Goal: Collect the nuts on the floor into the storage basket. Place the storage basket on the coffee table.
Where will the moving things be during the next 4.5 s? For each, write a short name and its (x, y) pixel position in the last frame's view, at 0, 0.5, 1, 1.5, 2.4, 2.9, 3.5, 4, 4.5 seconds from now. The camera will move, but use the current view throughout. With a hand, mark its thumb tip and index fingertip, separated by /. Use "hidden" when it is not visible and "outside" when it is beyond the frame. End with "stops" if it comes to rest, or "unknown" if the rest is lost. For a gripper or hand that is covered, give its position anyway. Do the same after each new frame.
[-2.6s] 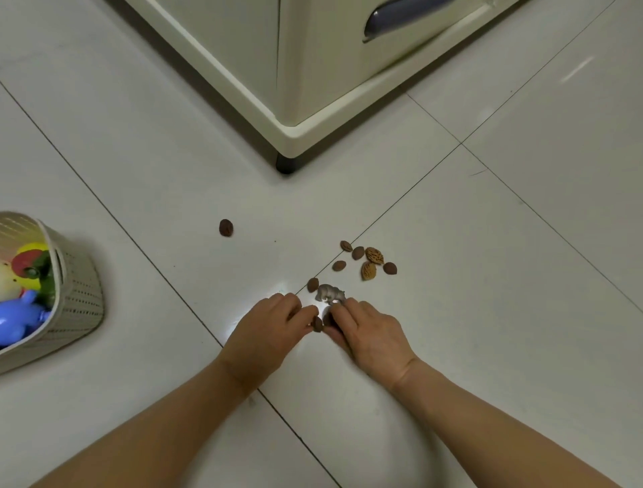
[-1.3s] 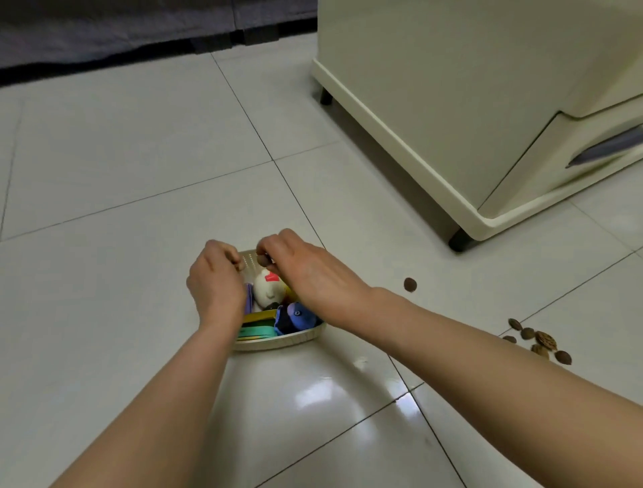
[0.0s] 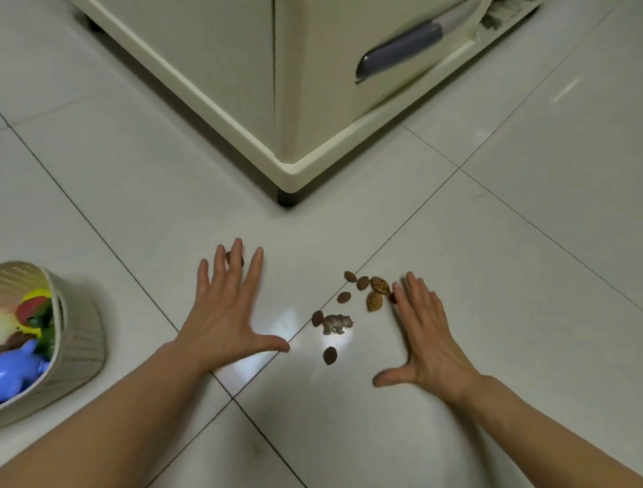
cream plastic basket of toys: (38, 340) (38, 340) (38, 340) (38, 340) (38, 340) (38, 340) (40, 339) outside hidden
bunch of brown nuts and pits: (367, 291) (340, 313) (335, 320) (340, 322) (84, 246) outside stops
small grey animal figurine: (338, 324) (339, 324) (329, 329) (208, 316) outside outside stops
left hand: (294, 345)/(257, 248) (351, 366)/(341, 306) (343, 356)/(337, 326) (315, 332)/(319, 330) outside outside outside unknown
right hand: (370, 379)/(395, 284) (335, 356)/(333, 287) (330, 346)/(326, 298) (336, 318)/(347, 320) outside outside (68, 314)/(50, 279) outside unknown

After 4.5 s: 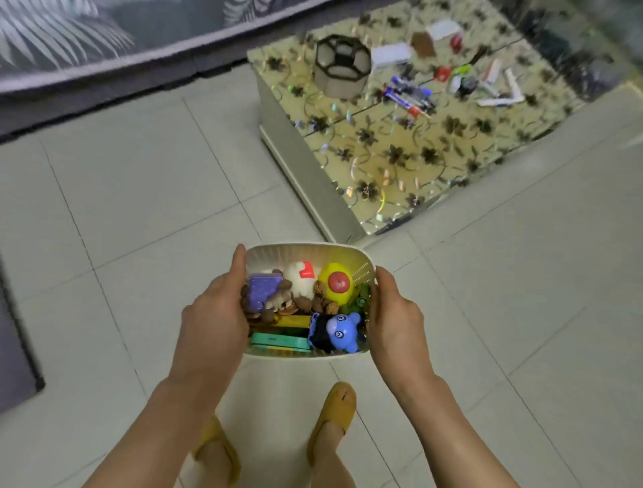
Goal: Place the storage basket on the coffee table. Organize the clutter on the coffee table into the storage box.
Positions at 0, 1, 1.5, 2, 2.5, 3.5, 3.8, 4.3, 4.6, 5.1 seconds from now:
cream plastic basket of toys: (306, 300) (448, 117) (423, 110) (389, 157) (386, 186) (378, 180) stops
octagonal storage box: (343, 64) (343, 64) (343, 64) (343, 64) (343, 64) (342, 63) (361, 55) (386, 48) (400, 35) (396, 36)
small brown notepad: (423, 44) (423, 44) (423, 44) (423, 44) (423, 44) (423, 44) (423, 44) (423, 44) (423, 44) (449, 52)
left hand: (238, 292)/(234, 236) (434, 38)/outside (438, 46)/outside (393, 119)/(367, 84) (378, 153)/(355, 129) (345, 67)/(323, 54) (359, 60)/(342, 45) (382, 48)/(372, 34) (403, 33)/(393, 9) (460, 41)/(448, 10)
right hand: (376, 305)/(366, 271) (607, 1)/outside outside (441, 68)/(426, 66) (410, 91)/(405, 91) (373, 44)/(362, 30) (393, 40)/(385, 29) (416, 39)/(412, 29) (438, 31)/(430, 24) (469, 3)/(455, 5)

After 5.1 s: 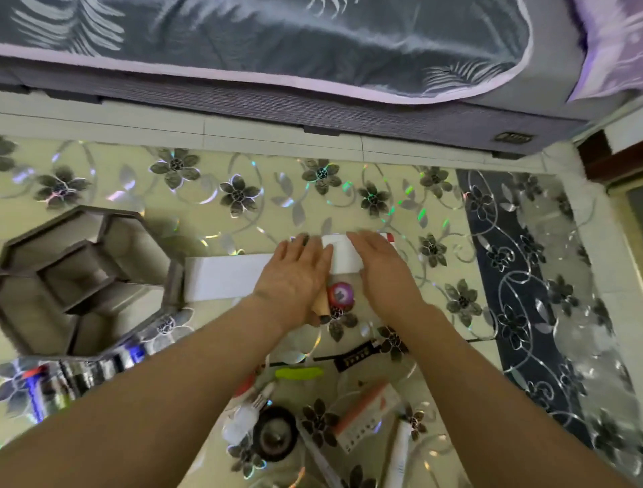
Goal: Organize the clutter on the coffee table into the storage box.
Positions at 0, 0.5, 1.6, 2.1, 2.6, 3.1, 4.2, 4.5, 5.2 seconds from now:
small brown notepad: (320, 300) (327, 306) (59, 250) (22, 259) (44, 245) stops
flat white case with red corner: (347, 254) (351, 265) outside (39, 238) (34, 226) stops
white and black slim box: (227, 277) (227, 277) (227, 277) (227, 277) (245, 282) (261, 264) (137, 230) stops
red pencil sharpener: (244, 386) (244, 386) (244, 386) (244, 386) (244, 386) (244, 386) (244, 386) (244, 386) (250, 372)
left hand: (320, 317)/(328, 240) (324, 297)/(342, 232) (9, 271)/(33, 252) outside (199, 293)/(222, 236) (221, 266)/(249, 227) (116, 234)/(134, 211) (114, 227)/(142, 181) (260, 365)/(292, 333)
right hand: (361, 260)/(351, 235) (363, 266)/(363, 252) outside (94, 246)/(56, 213) (272, 300)/(255, 251) (260, 292)/(268, 239) (128, 231)/(141, 207) (137, 254)/(144, 208) (354, 308)/(340, 283)

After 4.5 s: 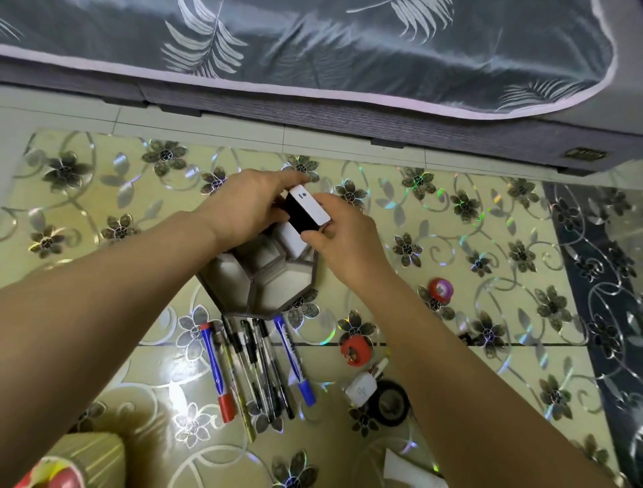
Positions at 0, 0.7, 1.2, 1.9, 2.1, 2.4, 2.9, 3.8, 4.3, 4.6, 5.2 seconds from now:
red pencil sharpener: (356, 350) (359, 344) (362, 339) hidden hidden hidden (270, 292) stops
round red and purple tape: (440, 290) (440, 290) (427, 292) (339, 288) (313, 272) (298, 276) (294, 281) stops
lime green utility knife: (407, 354) (407, 354) (407, 354) (407, 354) (407, 354) (407, 354) (407, 354) (303, 277) (295, 284) (290, 288) (283, 294)
small black pencil lead case: (453, 346) (453, 346) (453, 346) (453, 346) (453, 346) (453, 346) (426, 326) (371, 286) (304, 269) (300, 279) (292, 297)
small white bottle: (363, 387) (363, 387) (363, 387) (363, 387) (363, 387) (363, 387) (363, 387) (363, 387) (363, 387) (363, 387) (373, 376)
left hand: (283, 214)/(307, 178) (378, 341)/(406, 315) (382, 349)/(377, 345) (286, 288)/(292, 279) (282, 305)/(289, 280) (269, 305)/(279, 276) (390, 354)/(395, 344) (324, 282)/(324, 276) (285, 290)/(290, 279) (287, 278)/(304, 257) (368, 414)/(378, 374)
right hand: (305, 234)/(309, 199) (464, 297)/(447, 275) (444, 306)/(429, 287) (331, 301)/(346, 288) (303, 283)/(318, 268) (288, 287)/(297, 271) (452, 347)/(433, 320) (391, 310)/(375, 274) (322, 278)/(310, 267) (331, 275)/(316, 254) (412, 379)/(397, 361)

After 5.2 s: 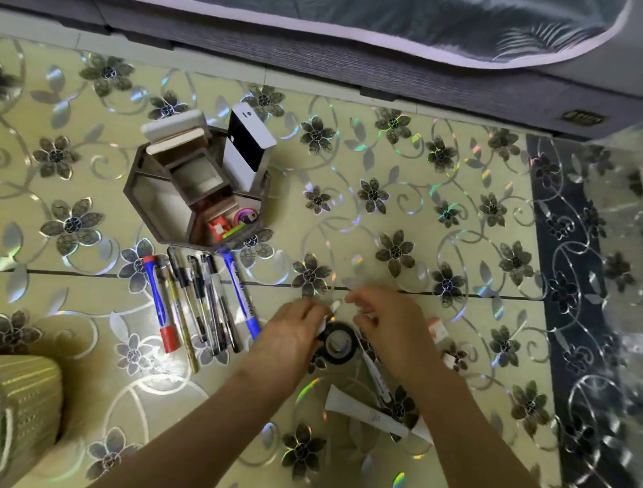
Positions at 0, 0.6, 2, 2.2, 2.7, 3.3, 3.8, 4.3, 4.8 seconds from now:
small white bottle: (325, 318) (241, 243) (204, 235) stops
black tape roll: (338, 343) (315, 295) (226, 210) stops
small thin ointment tube: (376, 375) hidden (384, 367) (387, 373) (309, 305) (62, 179) (141, 197) hidden hidden
orange and white small carton: (436, 330) (436, 330) (403, 352) (400, 356) (359, 304) (140, 169) (146, 173) (154, 181) (154, 181)
plain white tube: (364, 413) (364, 413) (364, 413) (364, 413) (364, 413) (364, 413) (364, 413) (364, 413) (376, 422)
white tube with orange label: (425, 428) (425, 428) (425, 428) (425, 428) (425, 428) (425, 428) (425, 428) (425, 428) (414, 378)
left hand: (315, 352)/(328, 315) (251, 249)/(241, 226) (361, 367)/(378, 345) (361, 365)/(378, 347) (302, 308)/(312, 298) (58, 170)/(57, 161) (132, 201)/(141, 186) (208, 253)/(221, 231) (342, 442)/(361, 406)
right hand: (360, 320)/(347, 302) (326, 291)/(313, 267) (402, 350)/(395, 336) (397, 357)/(393, 341) (354, 322)/(360, 284) (142, 178)/(110, 150) (143, 172)/(114, 155) (282, 280)/(266, 227) (442, 394)/(438, 360)

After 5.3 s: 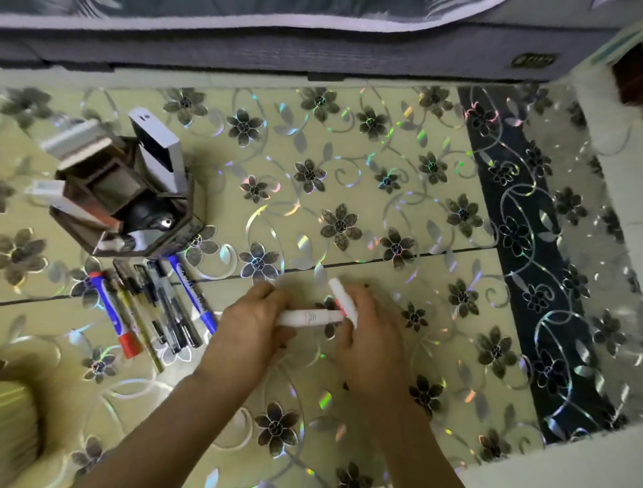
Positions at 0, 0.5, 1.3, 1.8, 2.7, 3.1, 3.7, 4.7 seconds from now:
plain white tube: (304, 318) outside (35, 213) (16, 216) stops
white tube with orange label: (344, 301) (75, 241) (18, 222) (24, 223) stops
red-capped marker: (114, 314) (114, 314) (114, 314) (104, 308) (46, 160) (65, 168) (34, 179) (34, 179)
blue-capped marker: (192, 294) (192, 294) (192, 294) (172, 275) (55, 128) (59, 137) (64, 207) (64, 207)
yellow pencil: (140, 324) (140, 324) (140, 324) (140, 324) (140, 324) (140, 324) (140, 324) outside
black gel pen: (132, 303) (132, 303) (132, 303) (132, 303) (132, 303) (132, 303) (132, 303) (164, 273)
left hand: (291, 338)/(290, 313) outside (32, 204)/(49, 201) (115, 313)/(89, 303) (61, 176)/(53, 149) (78, 180)/(74, 188) outside outside
right hand: (345, 324)/(345, 287) (111, 250)/(109, 241) (71, 206)/(56, 210) (176, 290)/(173, 277) (46, 121)/(59, 123) (54, 147)/(73, 147) (123, 220)/(106, 207) (166, 296)/(168, 297)

